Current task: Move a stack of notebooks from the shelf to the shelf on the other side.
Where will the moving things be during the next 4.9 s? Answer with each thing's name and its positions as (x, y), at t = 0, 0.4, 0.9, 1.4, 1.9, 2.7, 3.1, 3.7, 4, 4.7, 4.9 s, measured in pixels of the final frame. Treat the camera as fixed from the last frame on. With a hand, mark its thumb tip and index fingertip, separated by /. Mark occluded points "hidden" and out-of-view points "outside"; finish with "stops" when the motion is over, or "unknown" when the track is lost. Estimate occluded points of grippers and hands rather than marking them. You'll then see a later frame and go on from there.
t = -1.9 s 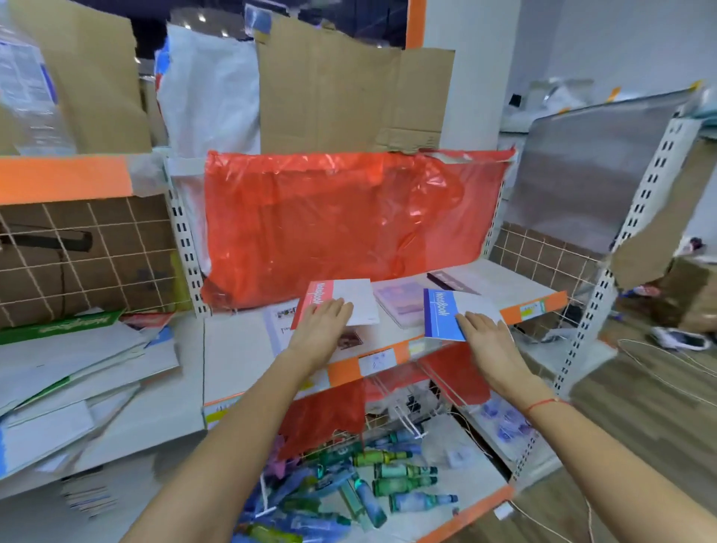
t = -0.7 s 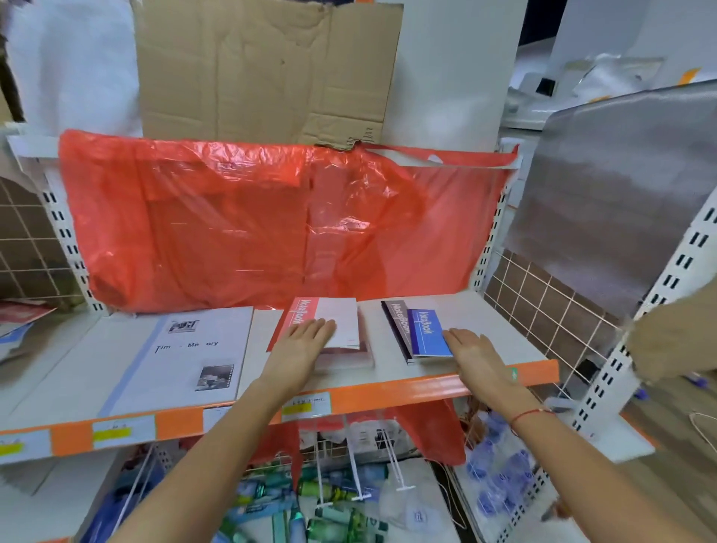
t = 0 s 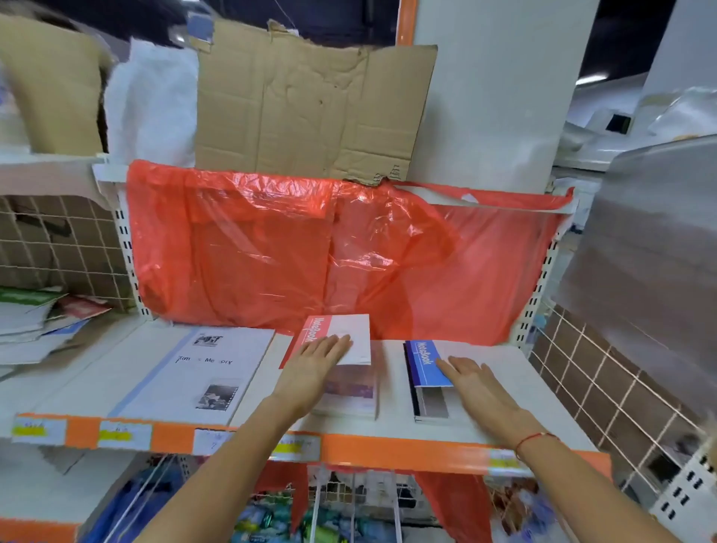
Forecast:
white notebook with bright blue band: (446, 364) (475, 382) (477, 380) (472, 379) (486, 391) (486, 391) hidden hidden hidden hidden hidden
white notebook with red band: (332, 339) (332, 355) (332, 343) (332, 344) (332, 345) (438, 364) (443, 381) (448, 379) stops
left hand: (301, 391)/(341, 346) (315, 391)/(349, 346) (324, 370)/(352, 326) (326, 367)/(353, 327) (322, 366)/(354, 327) (434, 379)/(454, 363) (449, 422)/(448, 389) (454, 416)/(452, 386) (454, 415)/(453, 386) (385, 382)/(377, 365) (337, 389)/(317, 374)
right hand: (477, 386)/(438, 350) (452, 417)/(443, 382) (456, 414)/(448, 382) (455, 413)/(446, 383) (455, 414)/(445, 383) (521, 403)/(519, 392) (525, 404)/(517, 390) (527, 408)/(518, 395) (527, 407)/(518, 393) (465, 382)/(456, 367) (412, 376)/(403, 360)

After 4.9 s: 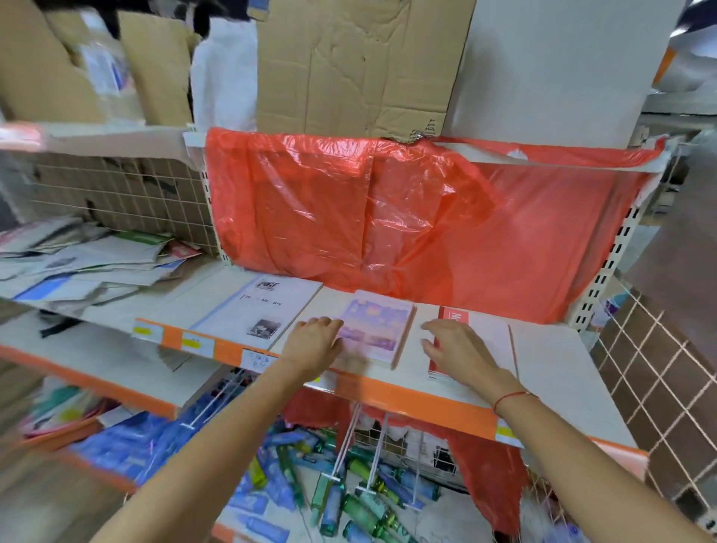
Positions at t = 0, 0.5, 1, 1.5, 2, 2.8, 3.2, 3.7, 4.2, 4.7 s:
white notebook with green band: (132, 245) (132, 245) (132, 245) (132, 245) (132, 245) (137, 251) (120, 254) stops
left hand: (347, 335)/(338, 321) (155, 334)/(152, 324) outside outside (0, 275)/outside (11, 254)/(16, 238) (14, 259)/(26, 235) (2, 254)/(22, 233) (9, 259)/(24, 241) (15, 260)/(30, 237)
right hand: (425, 336)/(421, 321) (250, 325)/(253, 314) (116, 320)/(121, 306) (89, 276)/(92, 267) (90, 254)/(94, 247) (71, 250)/(97, 252) (53, 257)/(87, 255) (65, 261)/(92, 242) (69, 267)/(79, 243) (73, 281)/(80, 249)

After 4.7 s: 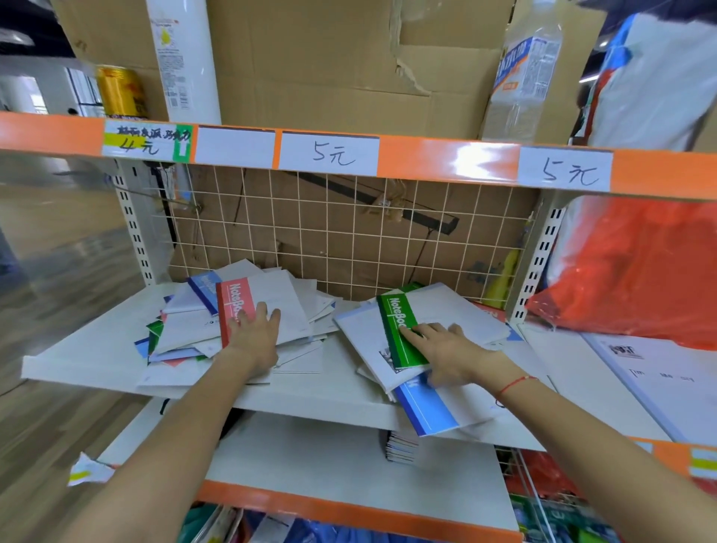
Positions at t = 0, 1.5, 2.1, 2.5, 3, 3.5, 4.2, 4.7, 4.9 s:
white notebook with green band: (437, 322) outside outside outside outside outside outside outside outside
white notebook with red band: (262, 308) (624, 344) outside outside outside outside outside outside outside
left hand: (270, 344)/(277, 305) (612, 366)/(649, 336) outside outside outside outside outside outside outside
right hand: (426, 375)/(400, 322) outside outside outside outside outside outside outside outside

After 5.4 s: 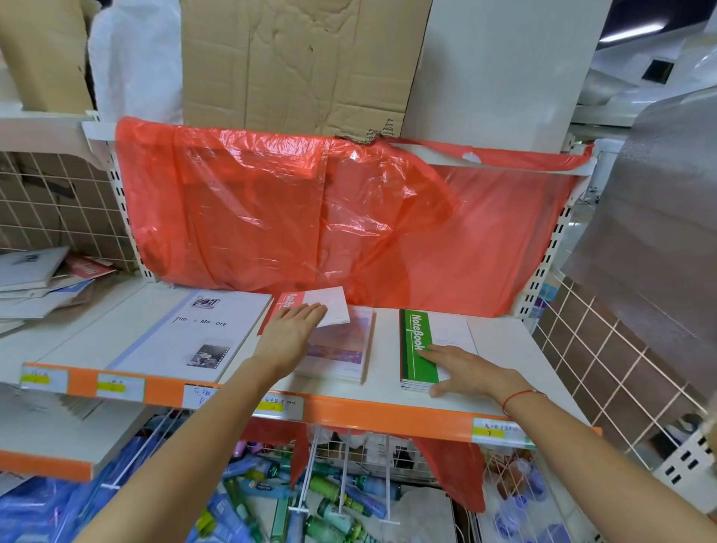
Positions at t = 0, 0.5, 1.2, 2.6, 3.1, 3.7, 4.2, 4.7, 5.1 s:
white notebook with red band: (306, 310) (304, 312) (390, 310) (440, 349) (442, 350) (440, 346) (440, 346) hidden hidden
left hand: (300, 331)/(323, 297) (298, 332)/(320, 301) (376, 333)/(397, 327) (443, 386)/(443, 355) (444, 384)/(445, 354) (337, 336)/(338, 318) (74, 362)/(85, 338) outside outside
right hand: (427, 389)/(418, 344) (427, 390)/(417, 346) (465, 373)/(467, 338) (500, 393)/(498, 358) (499, 396)/(497, 362) (426, 343)/(424, 326) (195, 345)/(199, 319) outside/(10, 334) outside

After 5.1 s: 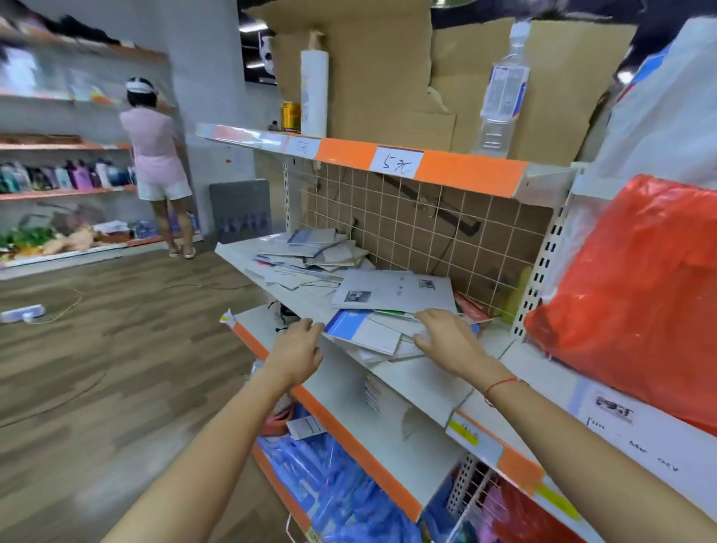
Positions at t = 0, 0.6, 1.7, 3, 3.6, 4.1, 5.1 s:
large white Time Memory notebook: (395, 291) (395, 291) (410, 298) (403, 296) (405, 298) (446, 310) (628, 455)
white notebook with pale blue band: (307, 236) (307, 236) (309, 237) (309, 239) (307, 238) (347, 230) (447, 283)
left hand: (317, 345)/(320, 321) (289, 280)/(292, 263) (310, 245)/(311, 236) (306, 249)/(317, 237) (301, 245)/(318, 235) (316, 243)/(344, 223) (403, 314)/(441, 289)
right hand: (414, 333)/(416, 317) (366, 281)/(376, 269) (343, 295)/(370, 272) (347, 325)/(357, 303) (371, 300)/(375, 271) (417, 331)/(410, 293) (608, 508)/(598, 443)

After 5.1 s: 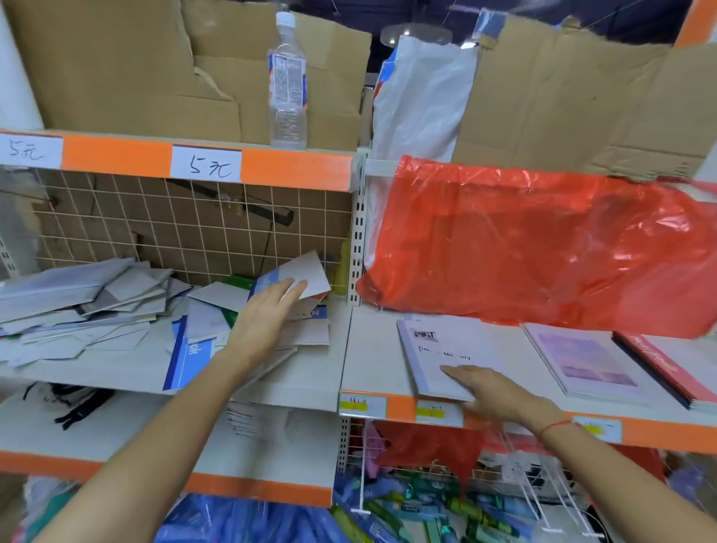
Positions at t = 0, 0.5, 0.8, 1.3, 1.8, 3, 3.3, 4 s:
large white Time Memory notebook: (451, 356) (454, 352) (458, 351) (466, 352) stops
white notebook with pale blue band: (291, 280) (305, 282) (303, 287) (307, 295) (315, 289) (324, 296) (328, 291) (334, 297)
left hand: (263, 330)/(294, 289) (279, 321)/(308, 286) (277, 329)/(304, 291) (285, 342)/(310, 301) (289, 329)/(317, 293) (298, 347)/(327, 303) (301, 343)/(331, 298) (305, 349)/(336, 304)
right hand: (461, 399)/(441, 359) (439, 405)/(443, 358) (451, 394)/(444, 356) (461, 396)/(443, 363) stops

